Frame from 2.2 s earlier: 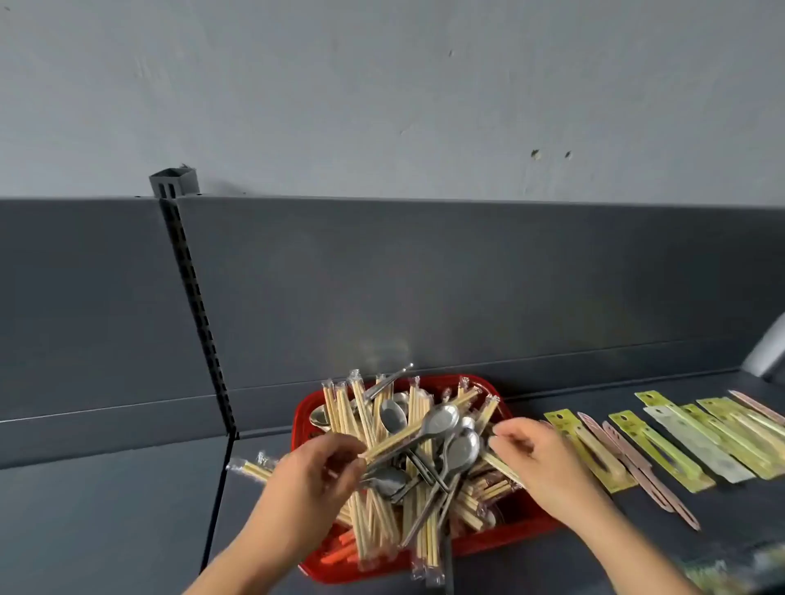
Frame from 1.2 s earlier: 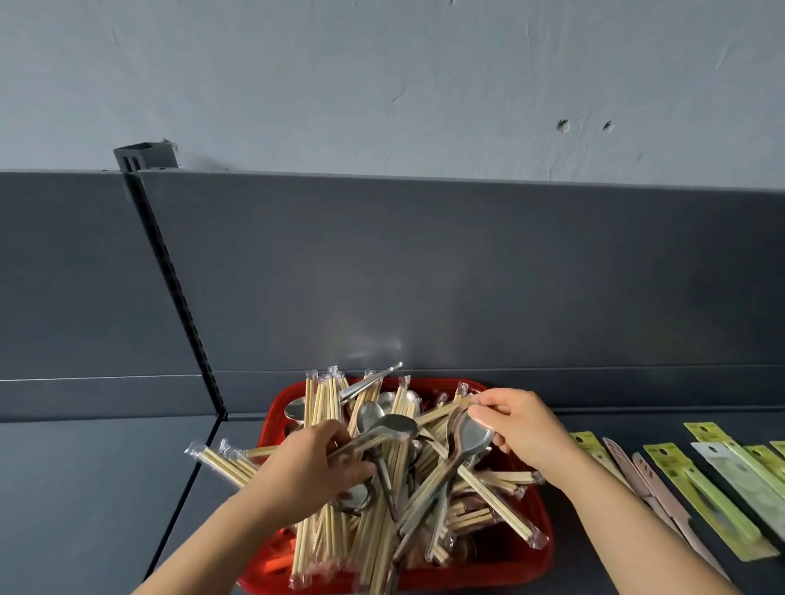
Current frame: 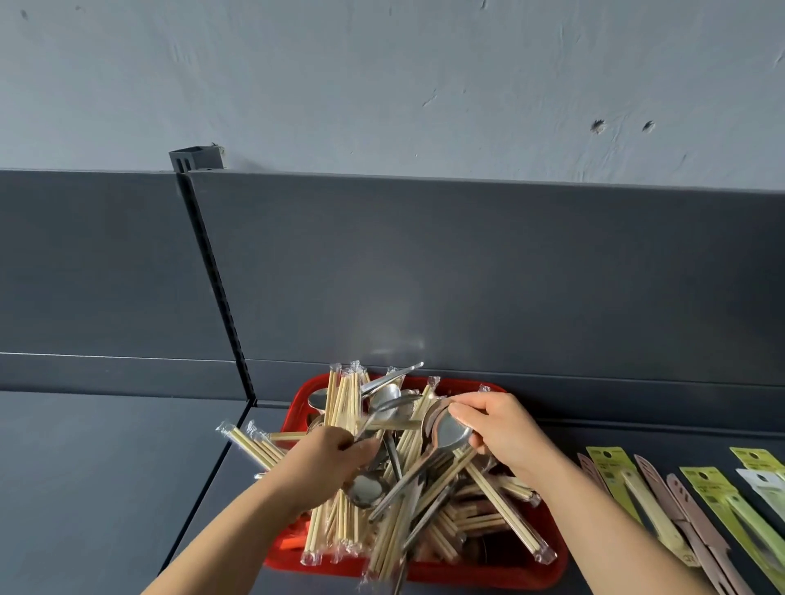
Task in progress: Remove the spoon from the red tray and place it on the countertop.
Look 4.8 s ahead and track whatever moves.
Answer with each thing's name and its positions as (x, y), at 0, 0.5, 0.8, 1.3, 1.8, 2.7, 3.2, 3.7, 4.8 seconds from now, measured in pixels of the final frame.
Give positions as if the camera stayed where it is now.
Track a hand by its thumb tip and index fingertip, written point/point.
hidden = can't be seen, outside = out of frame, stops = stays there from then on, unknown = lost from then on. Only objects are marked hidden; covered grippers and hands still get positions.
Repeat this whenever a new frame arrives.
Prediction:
bunch of metal spoons: (378, 412) (362, 411) (344, 413) (321, 407) (314, 429) (311, 409) (232, 424) (207, 400) (293, 397)
bunch of metal spoons: (442, 439) (411, 430) (396, 434) (425, 428) (409, 454) (442, 417) (423, 429) (321, 396) (375, 420)
left hand: (377, 440)/(358, 473) (375, 466)/(363, 469) (358, 450)/(350, 467) (309, 419)/(299, 444) (304, 492)/(292, 478) (321, 441)/(296, 457) (263, 448)/(227, 480) (225, 426)/(178, 446) (295, 419)/(260, 434)
right hand: (451, 406)/(440, 399) (426, 401)/(417, 396) (411, 414)/(407, 413) (419, 419)/(410, 429) (385, 476)/(417, 431) (414, 427)/(420, 438) (390, 443)/(397, 457) (299, 415)/(306, 429) (360, 445)/(367, 445)

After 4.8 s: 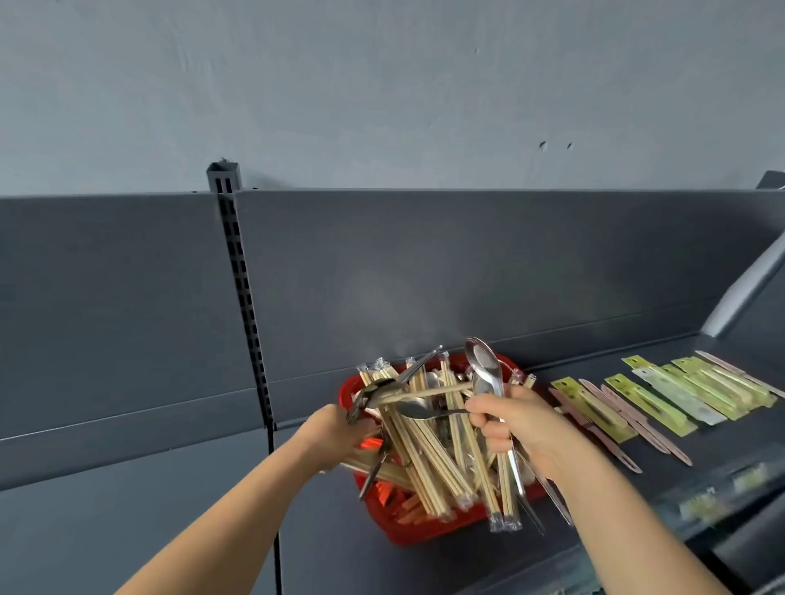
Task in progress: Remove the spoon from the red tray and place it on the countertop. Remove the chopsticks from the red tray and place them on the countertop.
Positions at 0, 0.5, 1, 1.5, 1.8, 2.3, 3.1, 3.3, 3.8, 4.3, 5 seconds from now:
bunch of metal spoons: (364, 399) (330, 371) (176, 450) (104, 548) (100, 551) (108, 523) stops
bunch of metal spoons: (488, 386) (457, 375) (323, 419) (183, 522) (154, 538) stops
bunch of wrapped chopsticks: (417, 442) (417, 442) (417, 442) (417, 442) (417, 442) (417, 442) (419, 432) (415, 425) (405, 420) (417, 417) (365, 355)
bunch of wrapped chopsticks: (485, 460) (485, 460) (485, 460) (485, 460) (485, 460) (485, 460) (497, 444) (491, 441) (474, 436) (466, 442) (468, 369)
left hand: (370, 419)/(348, 440) (314, 409)/(313, 426) (152, 482)/(164, 519) (66, 574)/outside (91, 563)/outside (141, 476)/(138, 462) (401, 390)/(400, 389) (387, 387)/(384, 398) (400, 419)/(390, 422) (426, 415)/(409, 423) (380, 342)/(371, 364)
right hand: (465, 413)/(473, 411) (437, 403)/(444, 400) (289, 433)/(299, 433) (171, 544)/(180, 530) (182, 519)/(183, 530) (234, 466)/(260, 430) (483, 422)/(496, 414) (474, 414)/(483, 401) (461, 418)/(486, 421) (442, 419)/(468, 424) (449, 346)/(468, 371)

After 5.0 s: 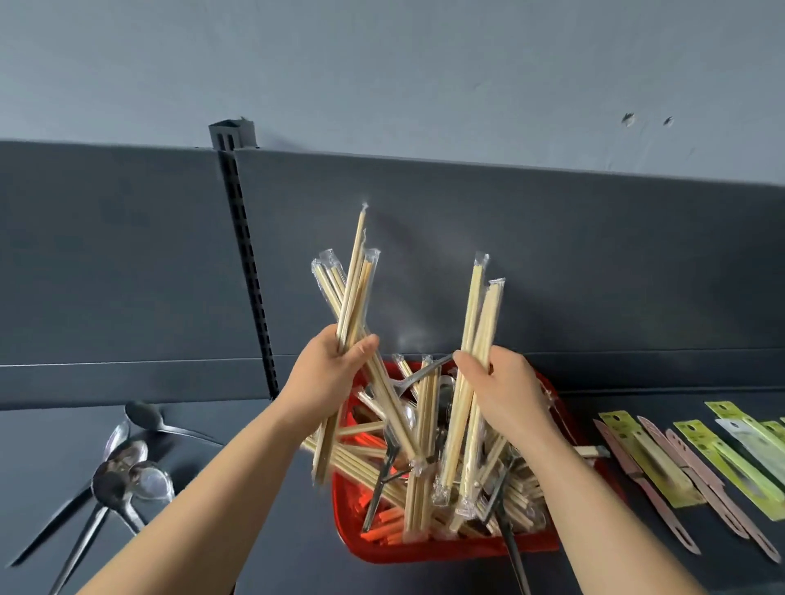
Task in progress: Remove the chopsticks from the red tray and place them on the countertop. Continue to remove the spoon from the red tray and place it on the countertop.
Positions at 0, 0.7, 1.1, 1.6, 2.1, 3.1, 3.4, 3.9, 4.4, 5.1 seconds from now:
bunch of wrapped chopsticks: (350, 343) outside outside outside outside hidden hidden hidden hidden hidden
bunch of wrapped chopsticks: (472, 380) outside outside outside outside hidden hidden hidden hidden hidden
bunch of metal spoons: hidden hidden hidden hidden hidden hidden hidden (380, 433) (400, 424) (407, 429)
bunch of metal spoons: hidden hidden hidden hidden hidden hidden hidden hidden (460, 436) (468, 404)
left hand: (373, 332)/(361, 354) outside outside outside outside outside (108, 587)/(131, 560) (392, 457)/(379, 449) (423, 468)/(404, 435) (383, 433)/(386, 422)
right hand: (458, 349)/(475, 382) outside outside outside outside outside outside (527, 530)/(524, 513) (469, 429)/(474, 415) (489, 409)/(478, 404)

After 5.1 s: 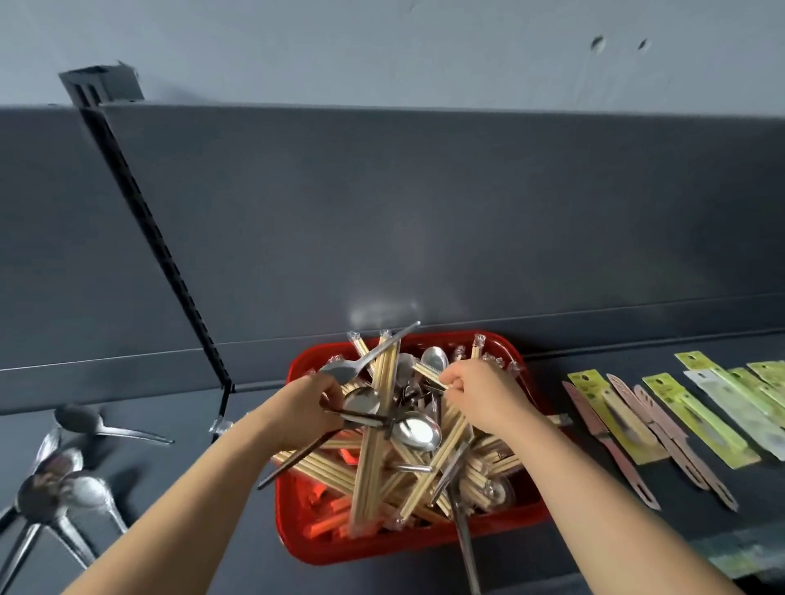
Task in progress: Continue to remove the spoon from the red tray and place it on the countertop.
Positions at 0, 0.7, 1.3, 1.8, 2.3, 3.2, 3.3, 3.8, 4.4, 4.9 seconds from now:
bunch of metal spoons: (362, 413) (336, 393) (330, 364) (330, 374) (350, 361) outside outside (12, 483) (39, 479) (39, 479)
bunch of metal spoons: (429, 380) (438, 366) (418, 390) (391, 365) (445, 359) (42, 527) (44, 534) (81, 516) (92, 516) (92, 516)
bunch of wrapped chopsticks: (444, 448) (444, 448) (444, 448) (444, 448) (444, 448) (444, 448) (444, 448) (444, 448) (444, 448) (463, 447)
left hand: (337, 420)/(338, 409) (325, 391)/(336, 384) (317, 337)/(319, 351) (332, 344)/(331, 373) (371, 337)/(357, 358) outside (3, 458)/outside (39, 463)/(26, 456) (37, 430)/(48, 403) (367, 446)/(354, 398)
right hand: (451, 385)/(440, 379) (479, 324)/(472, 329) (450, 324)/(444, 328) (424, 315)/(422, 319) (499, 317)/(497, 322) (122, 413)/(128, 440) (122, 424)/(124, 448) (140, 439)/(159, 432) (97, 437)/(138, 398) (438, 409)/(457, 387)

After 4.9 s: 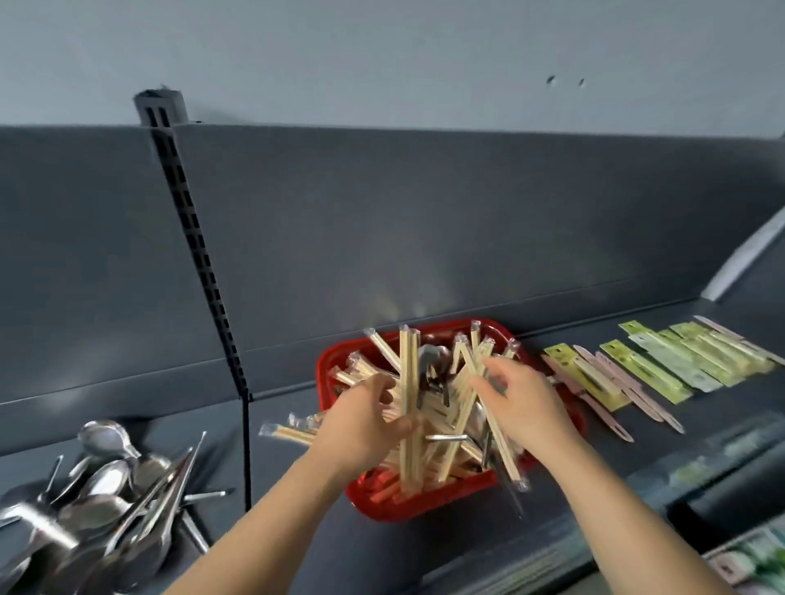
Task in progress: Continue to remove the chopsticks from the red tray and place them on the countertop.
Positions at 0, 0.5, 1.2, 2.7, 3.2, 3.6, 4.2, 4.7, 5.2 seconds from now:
bunch of wrapped chopsticks: (410, 411) (410, 397) (373, 372) (260, 397) (270, 376) (157, 353) outside hidden outside
bunch of wrapped chopsticks: (487, 411) (475, 400) (458, 405) (412, 409) (423, 387) (382, 345) outside outside outside
left hand: (420, 414)/(394, 379) (392, 411)/(397, 409) (369, 394)/(373, 393) (278, 406)/(276, 411) (291, 381)/(289, 389) (196, 349)/(200, 358) outside outside outside
right hand: (471, 376)/(479, 359) (468, 387)/(483, 404) (443, 374)/(470, 392) (380, 397)/(404, 387) (394, 369)/(412, 369) (347, 308)/(370, 329) outside outside outside

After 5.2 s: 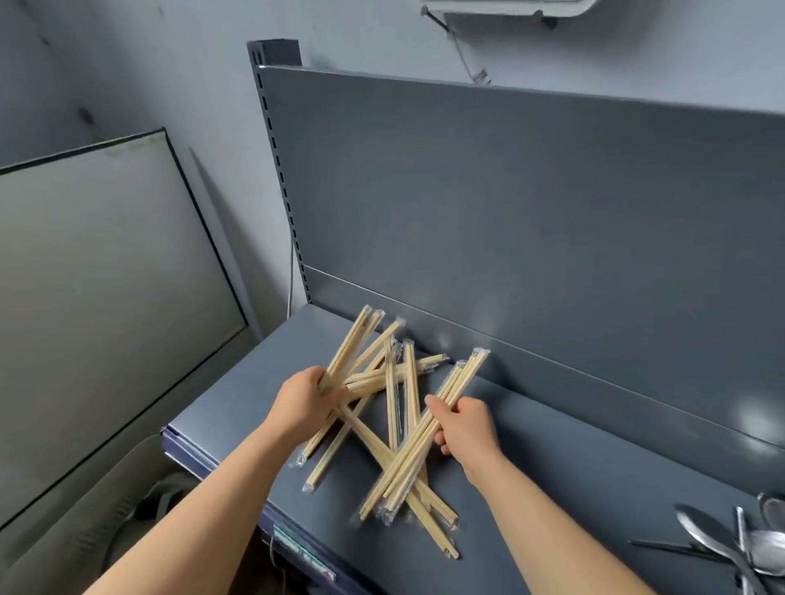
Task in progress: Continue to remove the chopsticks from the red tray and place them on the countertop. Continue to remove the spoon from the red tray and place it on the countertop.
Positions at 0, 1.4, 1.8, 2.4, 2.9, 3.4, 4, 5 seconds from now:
bunch of wrapped chopsticks: (337, 386) (439, 473) hidden hidden hidden hidden hidden hidden
bunch of wrapped chopsticks: (427, 432) (459, 491) hidden hidden hidden hidden hidden hidden
left hand: (342, 385)/(329, 397) outside unknown
right hand: (431, 398)/(433, 418) outside unknown

